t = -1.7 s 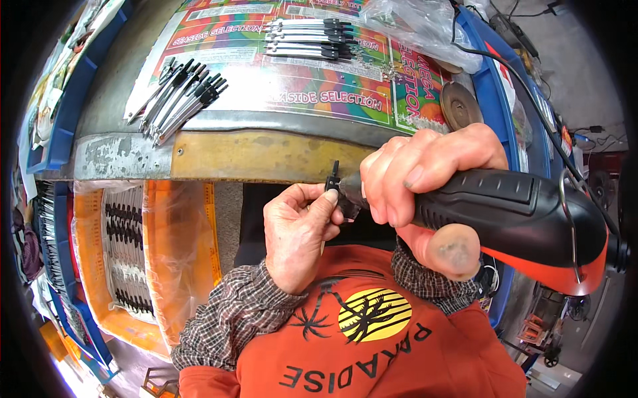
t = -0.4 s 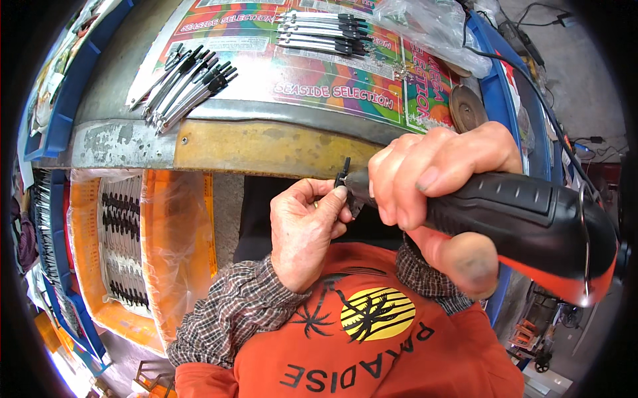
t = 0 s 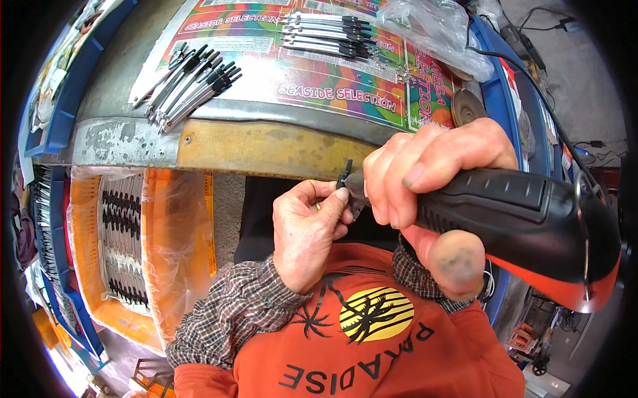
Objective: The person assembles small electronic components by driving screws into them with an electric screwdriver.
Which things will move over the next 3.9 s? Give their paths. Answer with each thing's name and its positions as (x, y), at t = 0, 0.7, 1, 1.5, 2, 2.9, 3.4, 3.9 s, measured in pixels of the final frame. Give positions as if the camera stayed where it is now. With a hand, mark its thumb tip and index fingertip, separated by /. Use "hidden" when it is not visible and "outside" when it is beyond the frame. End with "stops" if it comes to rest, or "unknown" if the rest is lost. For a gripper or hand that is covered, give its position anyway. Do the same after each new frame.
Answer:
black and orange electric screwdriver: (501, 221) (509, 239) (509, 238) (509, 243) (546, 218) (542, 176) (536, 147) (524, 133)
black-tipped metal component: (344, 180) (343, 185) (344, 183) (343, 184) (216, 88) (216, 94) stops
black-tipped metal component: (325, 50) (325, 50) (325, 50) (325, 50) (325, 50) (325, 50) (426, 48) (458, 95)
left hand: (345, 189)/(347, 193) (345, 188)/(345, 193) (346, 187)/(345, 190) (341, 191)/(339, 190) (198, 100)/(196, 82) (306, 62)/(317, 48) (334, 71)/(336, 61) (369, 112)/(373, 101)
right hand: (417, 285)/(421, 170) (349, 286)/(386, 189) (366, 281)/(395, 192) (412, 282)/(422, 180) (517, 246)/(491, 169) (502, 175)/(490, 131) (514, 125)/(496, 107) (494, 98)/(493, 89)

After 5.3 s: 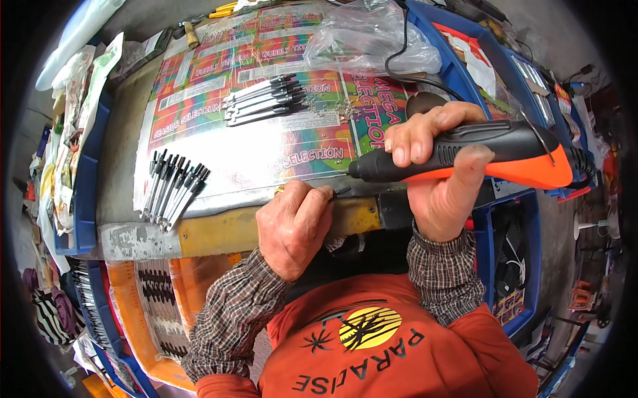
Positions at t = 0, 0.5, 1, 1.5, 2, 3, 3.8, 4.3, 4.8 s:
black and orange electric screwdriver: (469, 154) (472, 181) (476, 188) (479, 192) (478, 190) (491, 220) (453, 272) (440, 274) (428, 276)
black-tipped metal component: (332, 194) (330, 194) (332, 193) (330, 193) (335, 191) (319, 206) (308, 248) (312, 243) (315, 239)
left hand: (321, 205)/(327, 193) (319, 204)/(320, 196) (318, 201)/(326, 180) (317, 202)/(324, 178) (318, 203)/(328, 184) (316, 214)/(316, 200) (309, 255)/(312, 247) (315, 250)/(319, 245) (315, 247)/(321, 241)
right hand: (465, 149)/(446, 117) (482, 208)/(454, 143) (517, 237)/(450, 153) (484, 223)/(455, 150) (487, 223)/(456, 148) (505, 255)/(482, 172) (475, 331)/(421, 229) unknown

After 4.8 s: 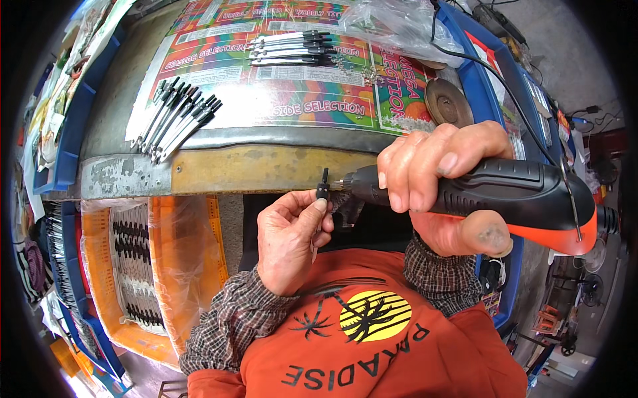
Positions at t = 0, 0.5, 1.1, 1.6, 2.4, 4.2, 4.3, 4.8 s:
black and orange electric screwdriver: (483, 196) (472, 191) (467, 193) (459, 188) (445, 195) (421, 190) (418, 193) (455, 207)
right hand: (505, 268)/(452, 160) (490, 257)/(434, 161) (416, 260)/(398, 165) (395, 254)/(381, 151) (432, 273)/(391, 155) (381, 279)/(359, 154) (382, 279)/(359, 158) (382, 268)/(368, 152)

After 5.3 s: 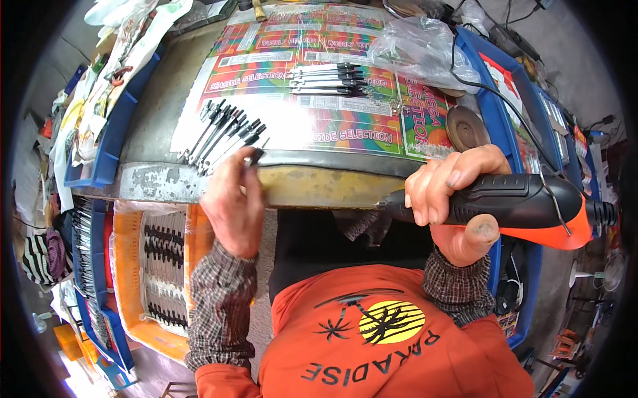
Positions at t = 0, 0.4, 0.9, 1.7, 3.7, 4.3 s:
black and orange electric screwdriver: (495, 207) (507, 191) (509, 172) (518, 153) (492, 148) (495, 151)
black-tipped metal component: (249, 162) (240, 147) (229, 156) stops
black-tipped metal component: (328, 93) (328, 93) (328, 93) (342, 100) (374, 176) (377, 178)
left hand: (248, 168)/(247, 150) (217, 144)/(222, 127) (278, 107)/(285, 92) (327, 105)/(326, 97) (362, 185)/(367, 173) (359, 183)/(374, 167)
right hand: (496, 239)/(458, 170) (472, 212)/(452, 161) (478, 180)/(459, 146) (486, 150)/(467, 124) (539, 153)/(490, 120) (544, 160)/(494, 123)

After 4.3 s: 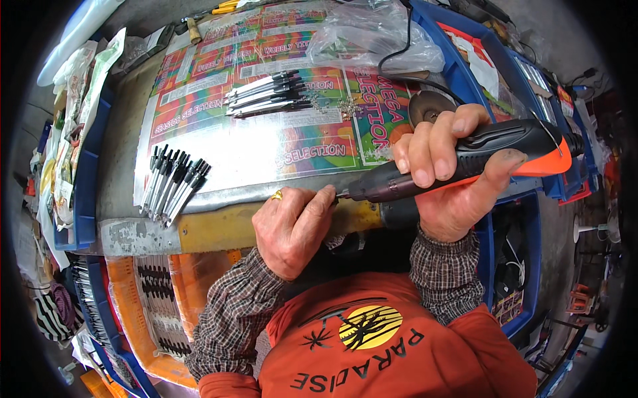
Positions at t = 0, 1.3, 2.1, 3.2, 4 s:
black and orange electric screwdriver: (467, 161) (487, 187) (457, 269) (414, 273) (395, 286)
black-tipped metal component: (334, 200) (326, 196) (310, 245) (319, 235) (319, 234)
left hand: (319, 205)/(329, 189) (315, 199)/(323, 186) (312, 251)/(316, 244) (321, 243)/(325, 241) (324, 241)/(329, 242)
right hand: (533, 165)/(463, 123) (544, 202)/(478, 144) (470, 328)/(425, 227) (427, 333)/(378, 243) (338, 325)/(333, 244)

